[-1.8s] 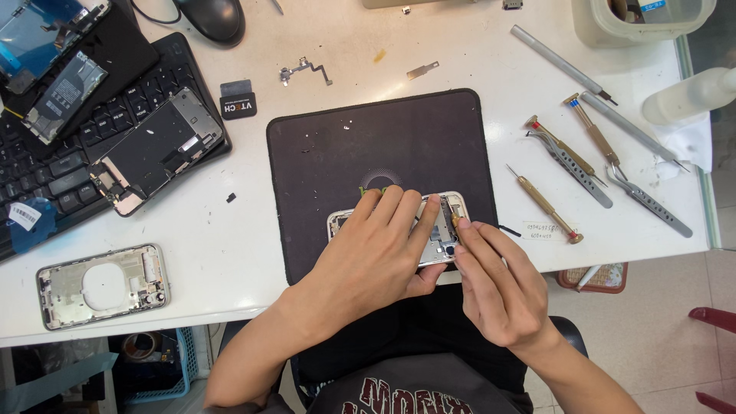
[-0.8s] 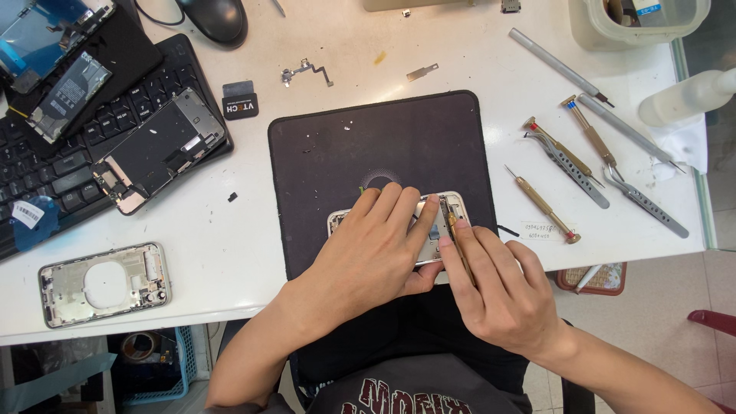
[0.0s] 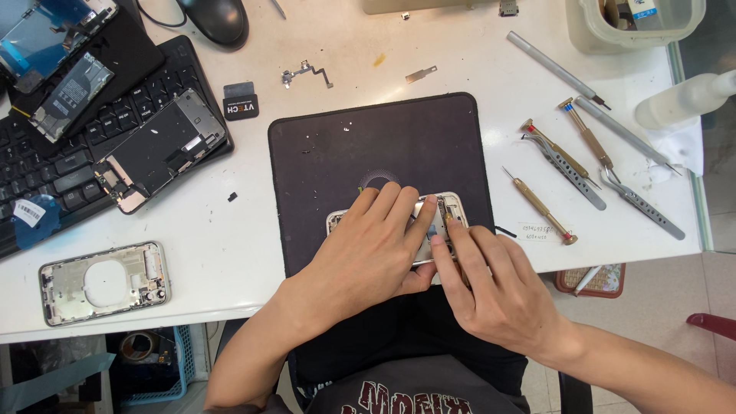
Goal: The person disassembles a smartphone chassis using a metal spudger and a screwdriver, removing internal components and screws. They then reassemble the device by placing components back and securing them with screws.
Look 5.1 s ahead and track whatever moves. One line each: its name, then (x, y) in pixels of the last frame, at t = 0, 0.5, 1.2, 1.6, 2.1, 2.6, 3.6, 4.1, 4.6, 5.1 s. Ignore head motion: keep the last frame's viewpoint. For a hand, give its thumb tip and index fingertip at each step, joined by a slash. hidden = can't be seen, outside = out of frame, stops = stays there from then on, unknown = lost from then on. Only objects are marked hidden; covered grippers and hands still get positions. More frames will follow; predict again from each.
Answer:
white smartphone chassis with components: (397, 232) (395, 233) (393, 231) (393, 230) (392, 232) (392, 231) (390, 232) (389, 237) (393, 251) (397, 336)
brass screwdriver with black cap: (458, 248) (456, 245) (456, 242) (455, 242) (452, 243) (452, 243) (452, 245) (545, 239) (538, 206) (505, 324)
left hand: (429, 267)/(424, 200) (431, 269)/(422, 199) (428, 269)/(419, 198) (423, 265)/(418, 199) (424, 266)/(417, 200) (424, 266)/(417, 200) (427, 265)/(416, 198) (423, 273)/(422, 197) (416, 293)/(407, 205) (423, 358)/(414, 317)
right hand: (448, 260)/(444, 236) (449, 264)/(443, 235) (455, 254)/(445, 227) (459, 248)/(439, 226) (453, 248)/(438, 226) (453, 248)/(442, 226) (450, 251)/(437, 225) (555, 246)/(585, 213) (540, 219)/(513, 188) (463, 314)/(456, 291)

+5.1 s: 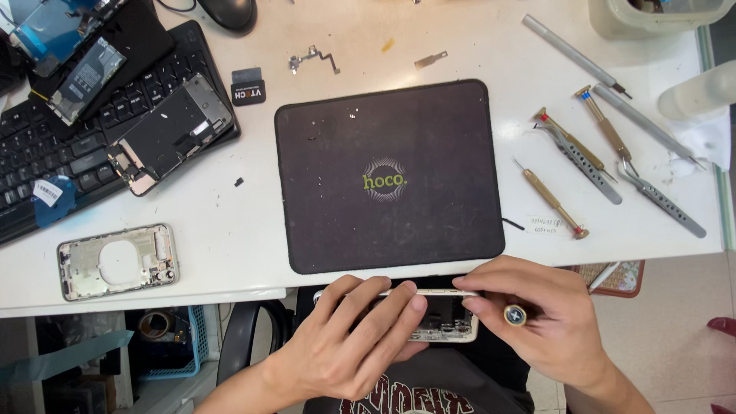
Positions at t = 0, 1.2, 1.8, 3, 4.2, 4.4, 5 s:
white smartphone chassis with components: (399, 315) (388, 325) (388, 318) (396, 331) (390, 327) (390, 326) (376, 330)
brass screwdriver with black cap: (512, 310) (495, 301) (476, 299) (481, 337) (480, 324) (479, 321) (464, 325)
left hand: (424, 340)/(418, 294) (416, 310)/(404, 297) (414, 314)/(406, 292) (426, 330)/(407, 312) (418, 320)/(399, 308) stops
right hand: (468, 299)/(463, 275) (459, 299)/(448, 286) (437, 306)/(437, 286) (449, 317)/(447, 299) (448, 318)/(438, 307) (447, 316)/(436, 303) (447, 313)/(435, 296)

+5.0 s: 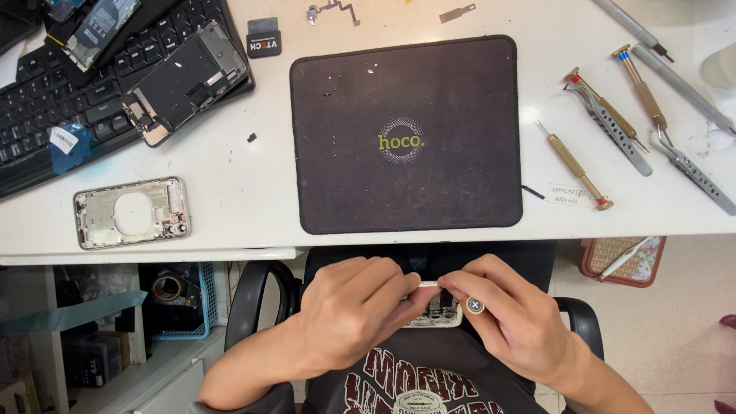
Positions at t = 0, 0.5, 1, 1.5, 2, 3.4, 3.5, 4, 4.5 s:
white smartphone chassis with components: (388, 305) (393, 235) (396, 189) (392, 189) (406, 187) (395, 165) stops
brass screwdriver with black cap: (477, 306) (513, 208) (584, 185) (563, 139) (403, 88) (393, 110) (393, 110) (395, 111) (405, 121)
left hand: (431, 294)/(412, 285) (427, 201)/(409, 196) (422, 158)/(406, 153) (418, 237)/(399, 151) (424, 228)/(411, 159) (355, 158)/(347, 147) (356, 158)/(348, 149) (356, 160)/(347, 148) (370, 175)/(344, 129)
right hand: (459, 294)/(449, 275) (484, 200)/(473, 173) (638, 127)/(568, 137) (647, 62)/(546, 108) (393, 75)/(384, 89) (383, 136)/(391, 48) (383, 134)/(392, 47) (386, 136)/(392, 51) (400, 145)/(410, 68)

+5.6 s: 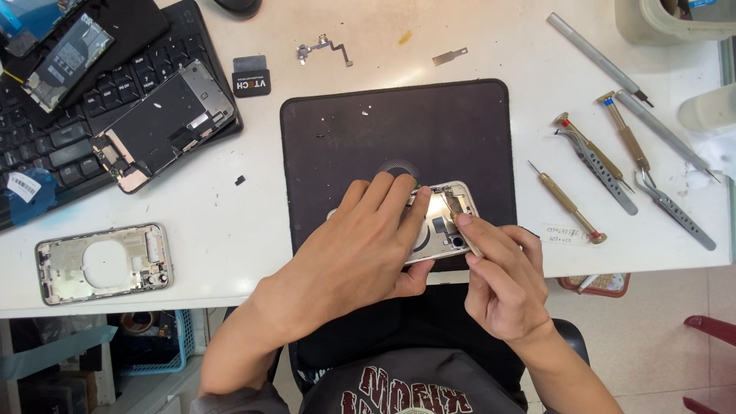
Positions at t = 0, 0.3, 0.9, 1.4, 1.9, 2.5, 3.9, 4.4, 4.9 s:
left hand: (422, 265)/(411, 190) (425, 265)/(411, 192) (428, 267)/(409, 190) (427, 268)/(409, 191) (426, 266)/(409, 190) (425, 267)/(410, 191) (408, 265)/(417, 182) (399, 269)/(403, 191) (397, 265)/(400, 190)
right hand: (470, 250)/(481, 255) (467, 253)/(471, 254) (461, 251)/(464, 246) (461, 249)/(462, 245) (467, 245)/(473, 241) (466, 242)/(469, 235) (454, 238)/(460, 226) (456, 238)/(453, 219) (443, 242)/(455, 227)

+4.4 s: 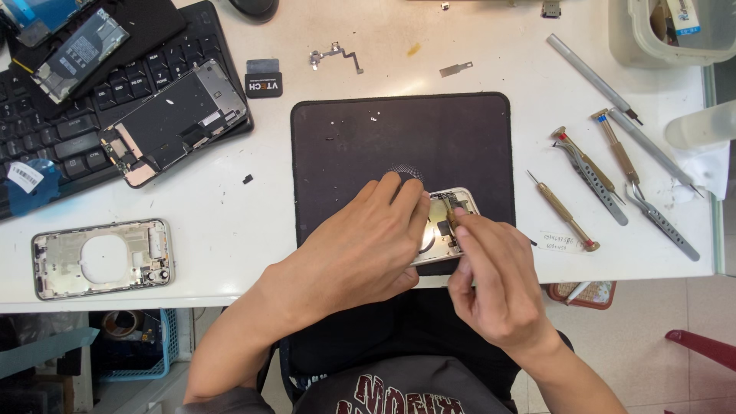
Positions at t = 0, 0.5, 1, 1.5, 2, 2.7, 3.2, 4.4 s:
left hand: (405, 273)/(411, 197) (403, 268)/(408, 195) (402, 269)/(405, 198) (404, 274)/(405, 200) (403, 269)/(400, 202) (405, 270)/(400, 206) (403, 271)/(396, 219) (404, 268)/(405, 202)
right hand: (462, 243)/(462, 224) (449, 246)/(462, 232) (452, 247)/(463, 228) (440, 252)/(455, 232) (455, 250)/(463, 229) (460, 249)/(460, 229) (457, 249)/(460, 227) (452, 245)/(457, 219)

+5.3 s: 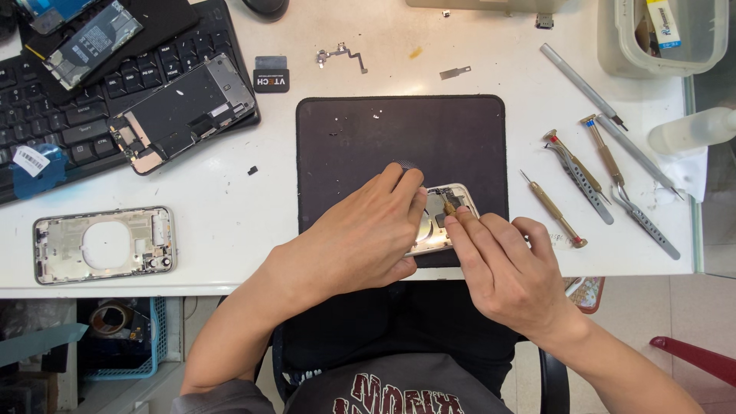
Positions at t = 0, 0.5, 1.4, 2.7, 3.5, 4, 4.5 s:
white smartphone chassis with components: (411, 228) (409, 229) (427, 306) (422, 335) (415, 336) (416, 336) (422, 275)
brass screwdriver with black cap: (460, 228) (493, 261) (564, 316) (534, 363) (533, 355) (525, 351) (593, 248)
left hand: (403, 264)/(408, 192) (404, 270)/(417, 194) (422, 329)/(456, 303) (423, 374)/(448, 385) (407, 376)/(431, 386) (417, 359)/(434, 375) (425, 319)/(438, 242)
right hand: (462, 237)/(454, 215) (497, 279)/(504, 271) (507, 309)/(515, 278) (500, 341)/(482, 318) (494, 326)/(478, 311) (487, 332)/(458, 309) (646, 189)/(554, 207)

